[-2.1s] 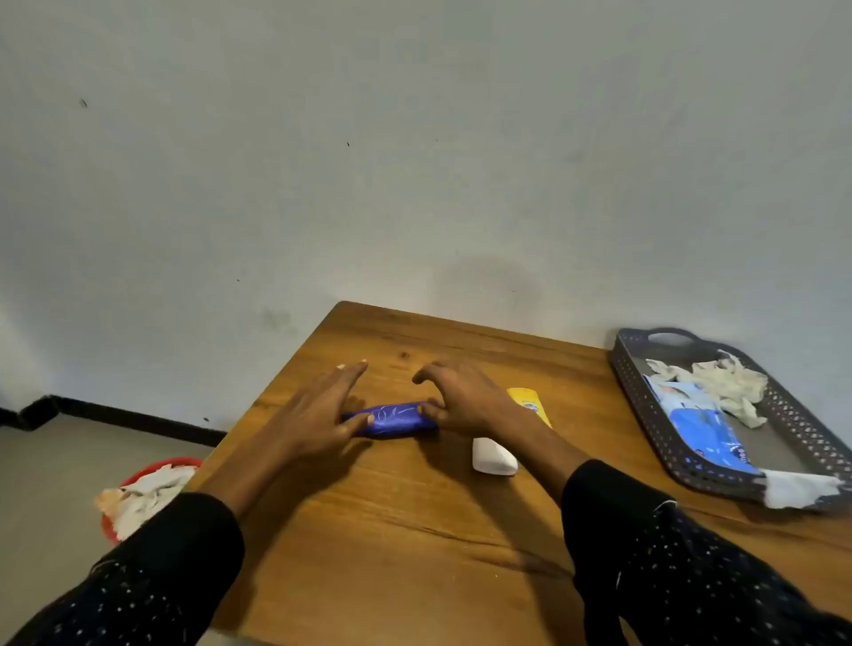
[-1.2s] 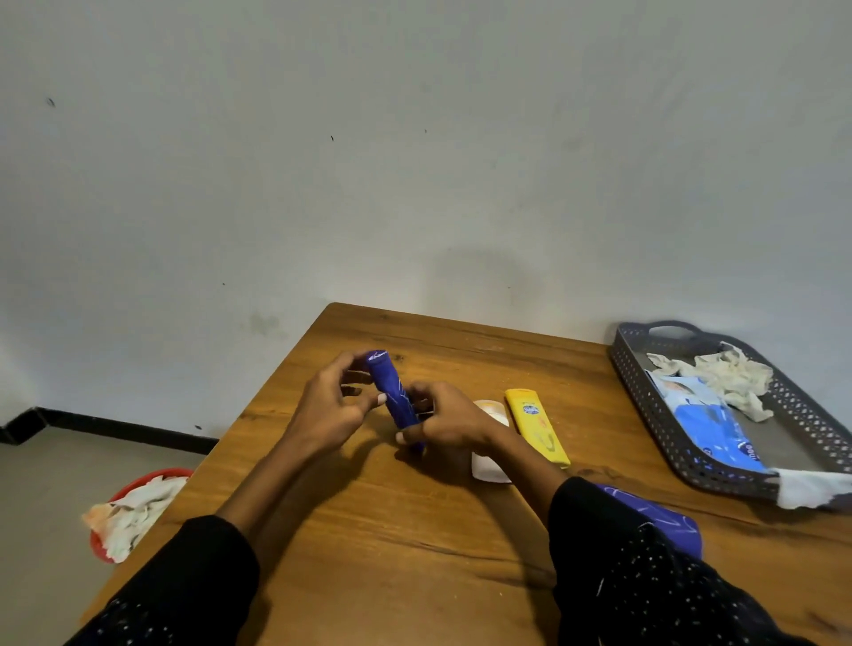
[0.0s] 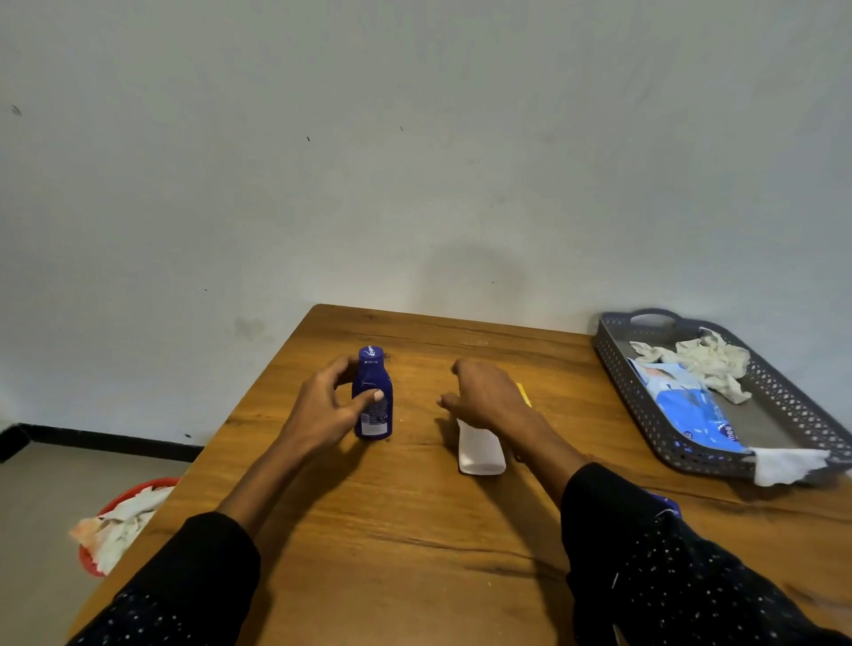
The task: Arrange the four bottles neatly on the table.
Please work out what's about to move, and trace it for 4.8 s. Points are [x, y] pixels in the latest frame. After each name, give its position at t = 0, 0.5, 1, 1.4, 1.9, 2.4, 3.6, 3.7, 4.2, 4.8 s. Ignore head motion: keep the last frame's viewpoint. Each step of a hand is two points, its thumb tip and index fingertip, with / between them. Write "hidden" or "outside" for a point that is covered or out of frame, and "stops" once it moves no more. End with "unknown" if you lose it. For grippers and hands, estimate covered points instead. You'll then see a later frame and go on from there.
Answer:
white bottle: [479, 442] [469, 435] [428, 394] stops
yellow bottle: [524, 398] [524, 398] [524, 398] [524, 398] [524, 398] [525, 420] [478, 396] stops
blue bottle with white swirl marks: [666, 505] [666, 505] [666, 505] [666, 505] [666, 505] [666, 505] [666, 505] [666, 505] [666, 505] [611, 486]
left hand: [378, 394]/[366, 354] [349, 366]/[320, 326] [347, 369]/[323, 324] [354, 382]/[328, 333] [356, 386]/[328, 337] [347, 386]/[319, 340] [349, 394]/[318, 347] [348, 394]/[317, 347] [364, 400]/[325, 353] [515, 482]/[514, 436]
right hand: [438, 398]/[455, 374] [440, 426]/[473, 389] [418, 391]/[435, 356] [420, 399]/[435, 352] [471, 406]/[459, 357] [499, 416]/[525, 398] [478, 414]/[479, 377] [477, 416]/[478, 380] [554, 473]/[549, 438] [558, 462]/[559, 433]

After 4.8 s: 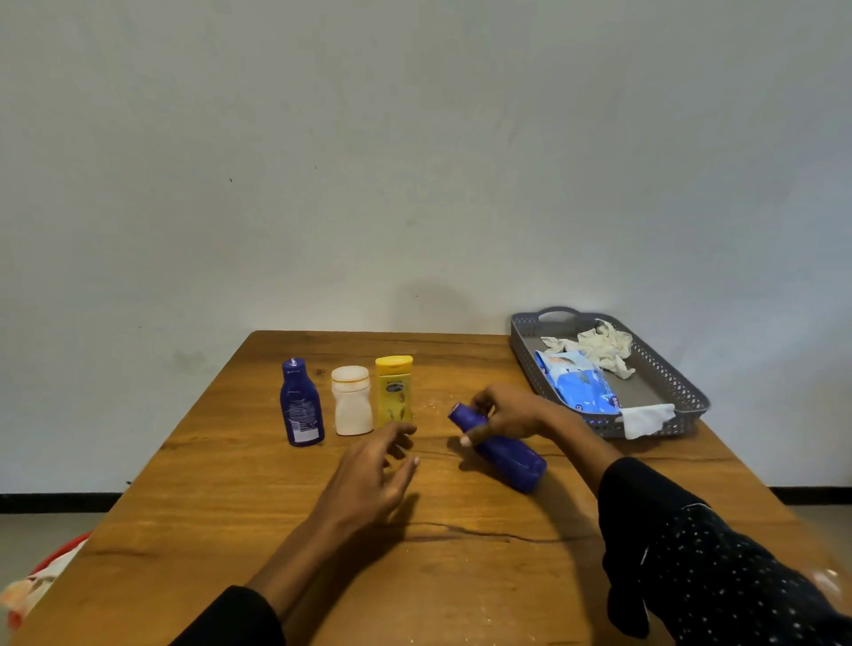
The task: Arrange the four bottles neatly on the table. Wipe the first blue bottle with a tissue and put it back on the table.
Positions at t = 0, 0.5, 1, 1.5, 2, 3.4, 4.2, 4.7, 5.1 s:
blue bottle with a printed label: [301, 405] [301, 405] [301, 405] [301, 405] [301, 405] [300, 404] [317, 447] [385, 480] [374, 461]
blue bottle with white swirl marks: [502, 452] [444, 382] stops
folded white tissue: [646, 420] [646, 420] [646, 420] [646, 420] [635, 417] [466, 438] [383, 441] [356, 408] [379, 465]
left hand: [419, 457]/[418, 420] [412, 471]/[410, 424] [405, 476]/[404, 429] [410, 474]/[408, 428] [460, 477]/[457, 429] [302, 405]/[265, 364] [308, 405]/[301, 403] [354, 414]/[395, 410] [343, 400]/[396, 400]
right hand: [462, 439]/[467, 417] [431, 378]/[445, 352] [433, 390]/[441, 358] [465, 404]/[470, 353] [620, 411]/[627, 390] [476, 432]/[465, 426] [395, 430]/[387, 420] [373, 443]/[352, 407] [393, 522]/[372, 484]

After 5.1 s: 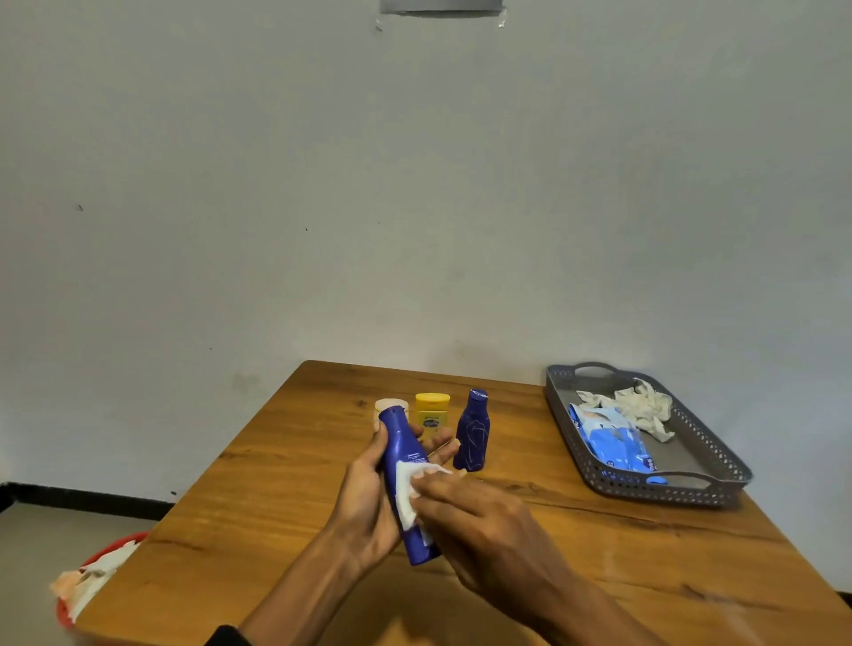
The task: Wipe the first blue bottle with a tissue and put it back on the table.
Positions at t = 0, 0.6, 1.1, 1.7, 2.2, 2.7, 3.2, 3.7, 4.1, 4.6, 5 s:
blue bottle with a printed label: [407, 486] [416, 476] [417, 472] [459, 485] [437, 466] [454, 487] [473, 502] [469, 481] [474, 485] [484, 512] [452, 479]
folded white tissue: [414, 487] [428, 514] [431, 513] [471, 454] [463, 499] [456, 432] [478, 397] [487, 422] [496, 426] [502, 420] [484, 524]
left hand: [387, 425]/[433, 431] [396, 413]/[440, 421] [388, 407]/[435, 413] [454, 428]/[473, 431] [416, 418]/[454, 426] [436, 412]/[483, 422] [456, 431]/[502, 435] [515, 486]/[494, 432] [521, 498]/[501, 437] [497, 453]/[501, 432] [427, 408]/[466, 409]
right hand: [423, 539]/[408, 502] [442, 553]/[428, 519] [446, 542]/[430, 517] [480, 473]/[470, 448] [471, 523]/[458, 496] [471, 461]/[456, 432] [487, 427]/[477, 396] [506, 462]/[485, 421] [514, 466]/[492, 426] [518, 448]/[498, 415] [502, 551]/[475, 526]

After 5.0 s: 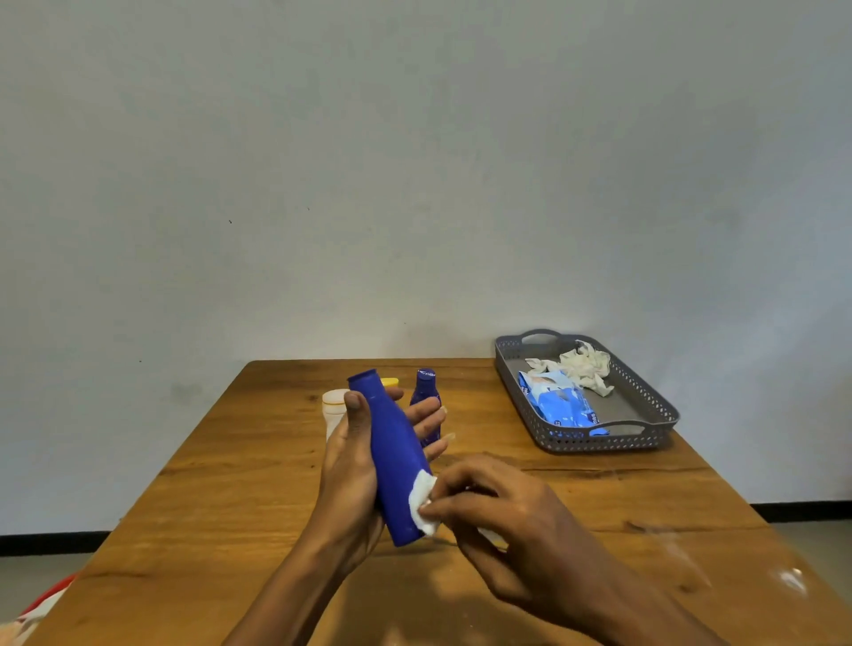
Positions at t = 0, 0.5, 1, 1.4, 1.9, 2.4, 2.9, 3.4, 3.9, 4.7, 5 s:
blue bottle with a printed label: [397, 461] [377, 453] [411, 482] [412, 482] [404, 479] [398, 473] [397, 472] [387, 457] [378, 456] [310, 458] [253, 428]
folded white tissue: [423, 501] [408, 483] [412, 405] [411, 443] [426, 456] [414, 453] [411, 471] [419, 459] [405, 449] [416, 492] [408, 488]
left hand: [360, 394]/[406, 390] [334, 381]/[389, 386] [379, 395]/[435, 410] [384, 389]/[431, 407] [366, 387]/[426, 403] [379, 379]/[427, 390] [376, 381]/[401, 408] [361, 406]/[389, 422] [349, 414]/[373, 424] [265, 423]/[288, 429] [255, 407]/[229, 398]
right hand: [448, 523]/[419, 504] [432, 510]/[403, 486] [434, 420]/[412, 394] [434, 474]/[407, 444] [447, 474]/[424, 445] [441, 474]/[414, 445] [442, 490]/[415, 461] [446, 489]/[419, 457] [436, 473]/[410, 446] [436, 511]/[408, 490] [436, 503]/[403, 486]

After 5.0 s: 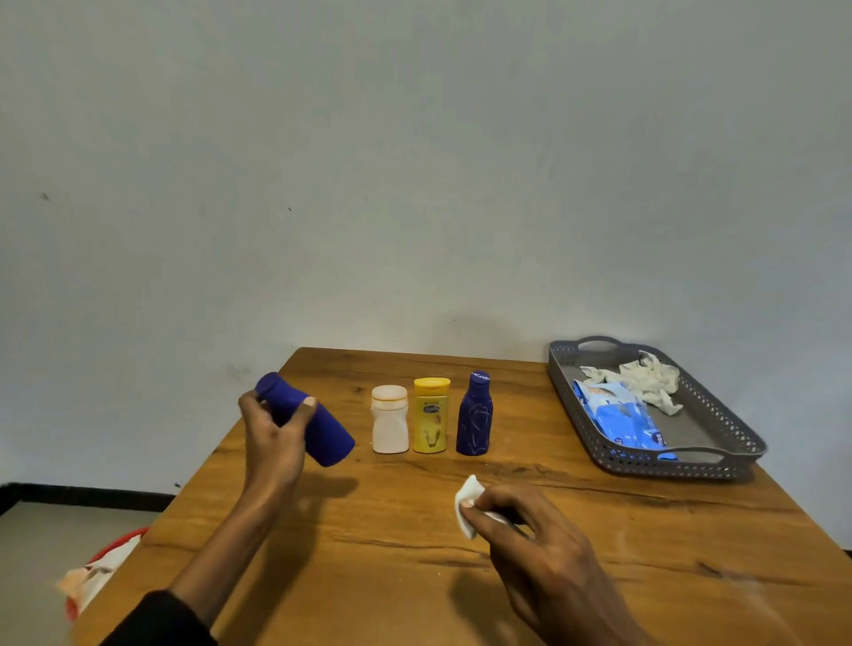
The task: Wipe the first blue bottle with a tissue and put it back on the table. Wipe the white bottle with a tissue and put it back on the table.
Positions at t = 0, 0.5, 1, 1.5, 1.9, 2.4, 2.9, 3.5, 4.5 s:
blue bottle with a printed label: [310, 422] [323, 429] stops
white bottle: [390, 420] [390, 420] [390, 420] [390, 420] [403, 413] [463, 466] [495, 492] [544, 553] [534, 547]
folded white tissue: [469, 505] [464, 499] [471, 503] [482, 496] [495, 494] [483, 435] [508, 436] [499, 449] [506, 489]
left hand: [310, 399]/[285, 387] [338, 417]/[314, 392] [347, 417]/[293, 383] [398, 405]/[407, 359] [398, 415]/[401, 385] [476, 476]/[424, 372] [507, 488]/[450, 371] [489, 448]/[528, 447] [462, 433]/[498, 444]
right hand: [500, 525]/[462, 501] [492, 525]/[456, 498] [500, 532]/[463, 503] [503, 536]/[472, 507] [516, 518]/[490, 493] [498, 484]/[473, 434] [532, 489]/[504, 444] [509, 492]/[494, 449] [532, 523]/[507, 491]

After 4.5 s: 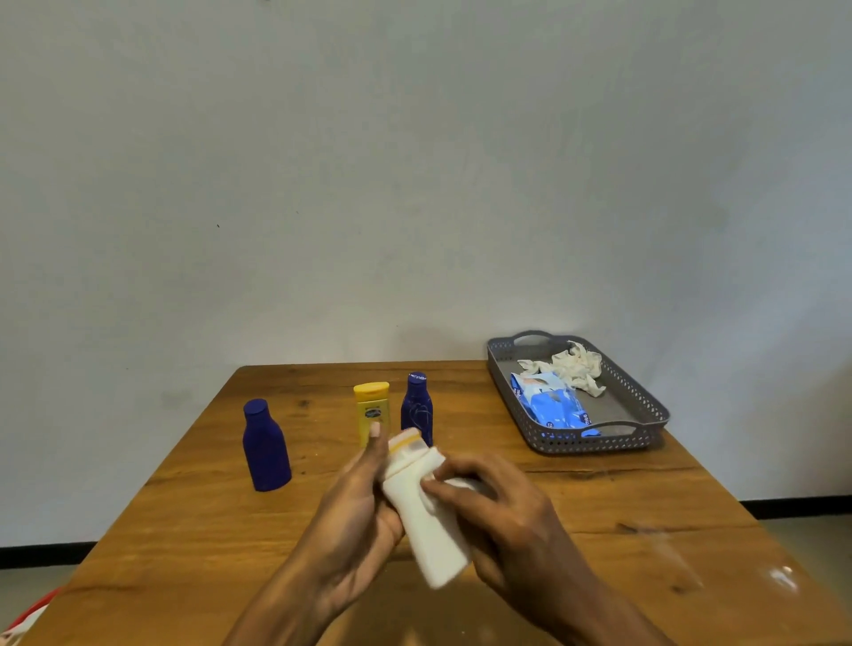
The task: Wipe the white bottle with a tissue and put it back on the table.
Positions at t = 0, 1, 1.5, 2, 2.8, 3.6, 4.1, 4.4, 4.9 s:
white bottle: [426, 513] [415, 528] [402, 556] [400, 519] [392, 509] [396, 482] [400, 483] [395, 499] [418, 526]
folded white tissue: [426, 474] [417, 488] [408, 450] [398, 532] [393, 545] [416, 501] [436, 498] [446, 502] [444, 436]
left hand: [384, 428]/[421, 435] [383, 423]/[444, 461] [411, 446]/[462, 473] [364, 420]/[436, 426] [347, 426]/[409, 431] [353, 424]/[421, 437] [353, 418]/[425, 426] [362, 420]/[428, 438] [435, 479]/[414, 404]
right hand: [449, 501]/[429, 476] [432, 501]/[406, 486] [436, 467]/[405, 433] [416, 537]/[394, 508] [408, 548]/[385, 536] [436, 517]/[422, 498] [458, 506]/[439, 496] [452, 505]/[438, 489] [462, 449]/[438, 422]

